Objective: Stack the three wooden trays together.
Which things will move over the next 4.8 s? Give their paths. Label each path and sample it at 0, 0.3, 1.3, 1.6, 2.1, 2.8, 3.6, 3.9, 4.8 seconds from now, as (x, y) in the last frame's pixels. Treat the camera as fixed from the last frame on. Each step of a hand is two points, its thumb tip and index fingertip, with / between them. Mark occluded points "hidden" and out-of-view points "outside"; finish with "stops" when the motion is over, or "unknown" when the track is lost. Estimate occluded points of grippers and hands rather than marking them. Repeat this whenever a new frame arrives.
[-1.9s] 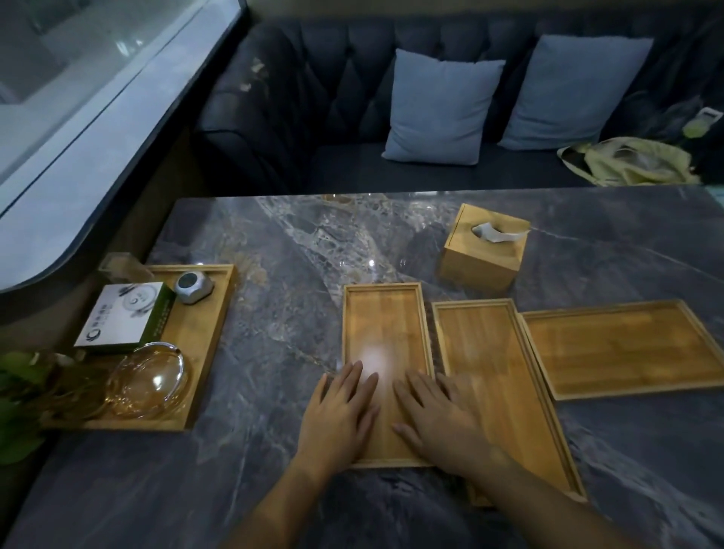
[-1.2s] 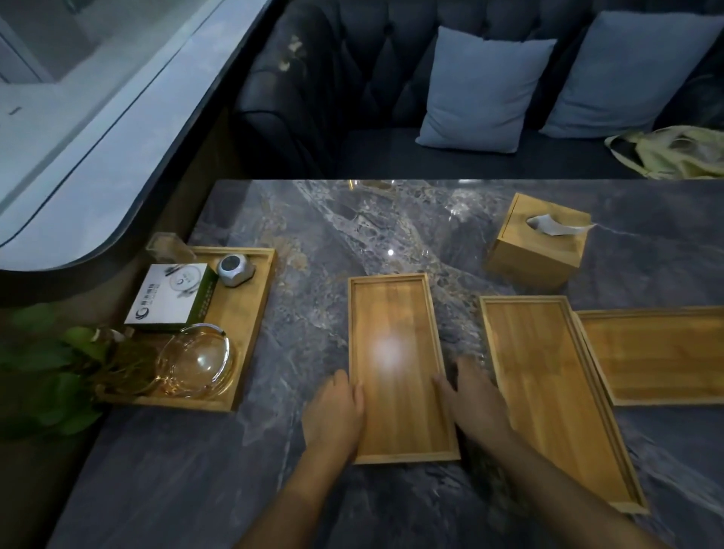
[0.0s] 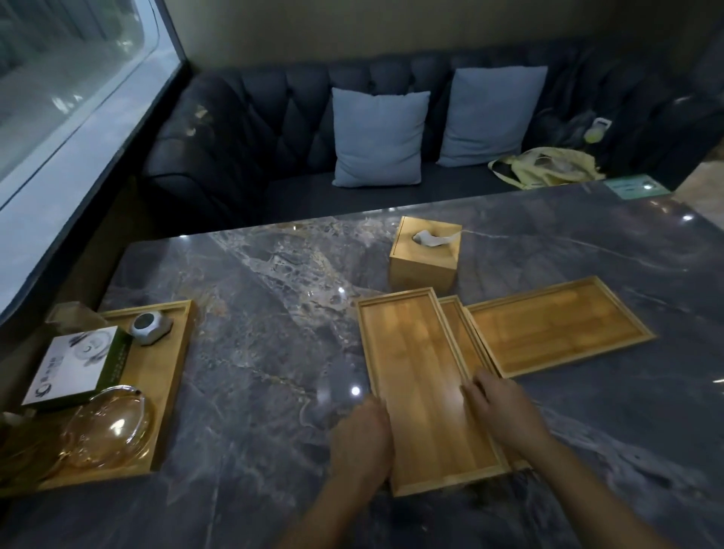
rectangular wooden tray: (421, 385) (460, 386) (458, 379) (457, 379) (457, 386) (486, 361) (573, 325) (563, 325) (529, 342)
rectangular wooden tray: (466, 343) hidden hidden hidden hidden hidden (553, 373) (536, 363) (544, 419)
left hand: (377, 397)/(376, 406) (425, 396)/(418, 410) (415, 397)/(412, 408) (429, 395)/(412, 401) (433, 408)/(418, 405) (460, 373)/(441, 378) (553, 297)/(530, 308) (540, 303)/(507, 303) (496, 332)/(467, 342)
right hand: (464, 380)/(475, 395) (499, 383)/(506, 395) (492, 378)/(503, 394) (489, 386)/(494, 393) (487, 390)/(491, 396) (514, 370)/(522, 367) (590, 348)/(597, 362) (579, 345)/(591, 359) (558, 357)/(573, 362)

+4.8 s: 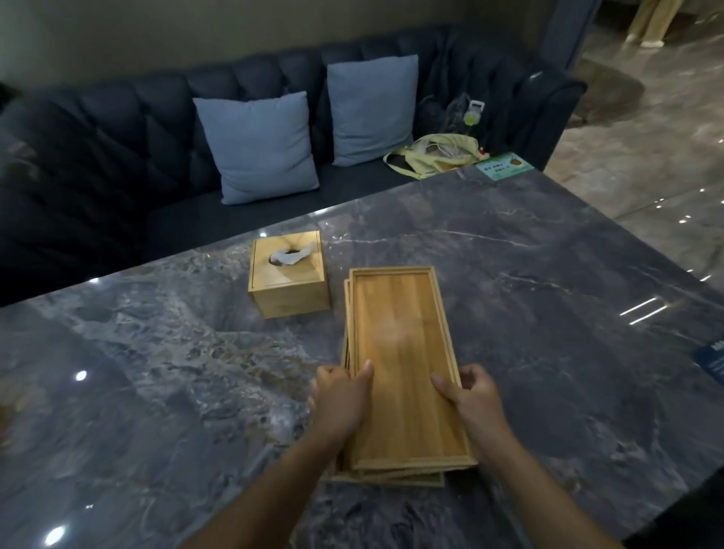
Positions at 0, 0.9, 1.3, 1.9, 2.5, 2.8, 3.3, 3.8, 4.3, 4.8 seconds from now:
rectangular wooden tray: (402, 362) (387, 360) (387, 362) (384, 364) (386, 365) (386, 367) (385, 369) (386, 376) stops
left hand: (366, 358)/(347, 371) (355, 358)/(343, 375) (358, 362)/(340, 365) (352, 477)/(344, 453) (356, 466)/(349, 463) (349, 467)/(343, 457) (343, 465)/(341, 461) (340, 476)/(342, 462) (343, 476)/(339, 460) (318, 475)/(326, 424)
right hand: (432, 373)/(445, 376) (417, 366)/(435, 374) (424, 369)/(438, 378) (413, 501)/(427, 442) (436, 480)/(438, 460) (440, 477)/(438, 462) (440, 482)/(439, 464) (440, 495)/(439, 472) (440, 481)/(441, 452) (470, 498)/(451, 448)

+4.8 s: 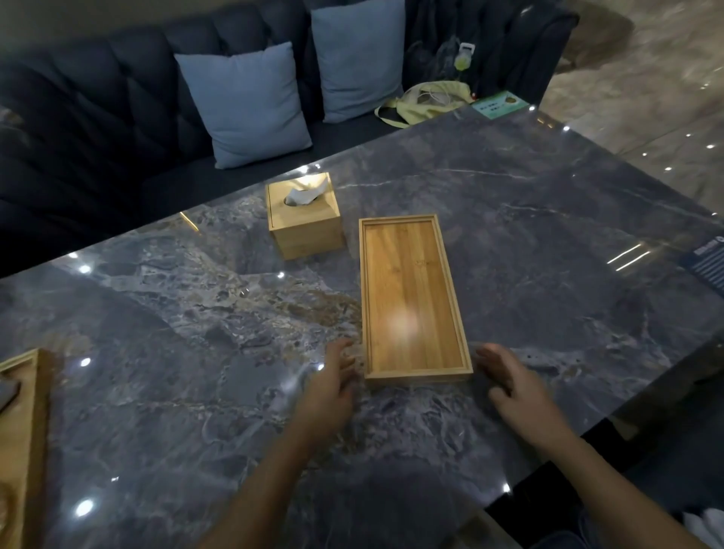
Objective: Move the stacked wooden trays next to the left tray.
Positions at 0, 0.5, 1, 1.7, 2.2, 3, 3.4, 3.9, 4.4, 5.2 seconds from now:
rectangular wooden tray: (409, 293) (409, 293) (410, 291) (410, 294) (412, 300) (413, 307) (357, 341) (185, 428) (116, 419) (79, 419)
left hand: (353, 380)/(356, 339) (363, 286)/(383, 291) (355, 263)/(388, 262) (355, 231)/(379, 240) (370, 230)/(363, 229) (368, 296)/(365, 281) (306, 332)/(309, 307) (121, 436)/(131, 409) (54, 428)/(61, 398) (71, 530)/(103, 547)
right hand: (487, 388)/(469, 346) (453, 284)/(434, 288) (450, 254)/(438, 261) (439, 216)/(418, 229) (431, 216)/(431, 217) (450, 273)/(432, 272) (396, 302)/(378, 295) (219, 364)/(216, 360) (136, 365)/(149, 353) (114, 382)/(132, 363)

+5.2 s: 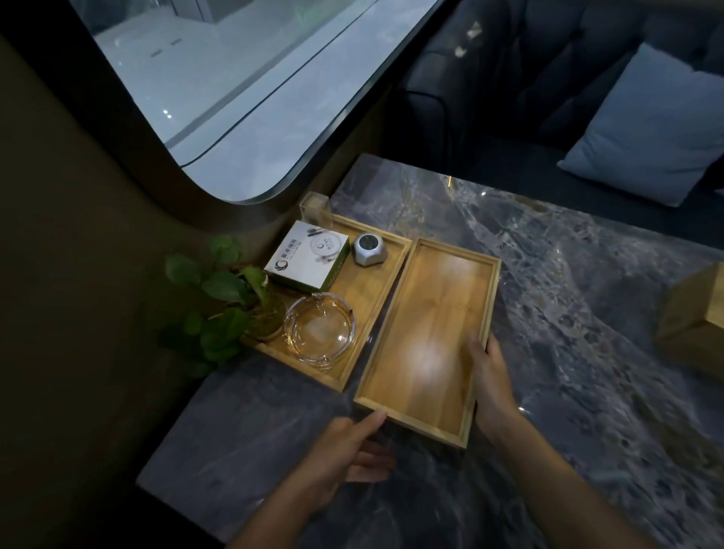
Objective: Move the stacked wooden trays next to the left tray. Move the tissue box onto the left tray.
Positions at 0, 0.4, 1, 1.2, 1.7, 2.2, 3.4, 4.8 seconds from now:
wooden tissue box: (697, 319) (697, 319) (697, 319) (697, 319) (697, 319) (697, 319) (697, 319) outside
left hand: (388, 411)/(387, 437) (384, 398)/(395, 408) (379, 390)/(387, 395) (378, 389)/(386, 396) (379, 390)/(384, 399) (378, 392)/(385, 398) (357, 392)/(366, 409) outside/(718, 273)
right hand: (469, 329)/(473, 318) (466, 334)/(469, 315) (462, 328)/(469, 311) (462, 326)/(469, 310) (480, 278)/(479, 278) (490, 258)/(471, 267) (489, 260)/(495, 256) outside

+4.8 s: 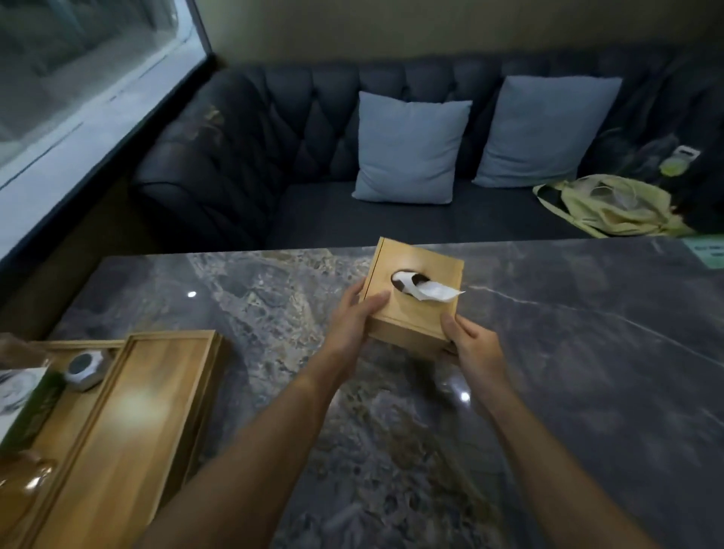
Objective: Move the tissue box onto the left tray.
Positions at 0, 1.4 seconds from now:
wooden tissue box: (412, 294) outside
left hand: (386, 294)/(376, 281) outside
right hand: (441, 313)/(434, 312) outside

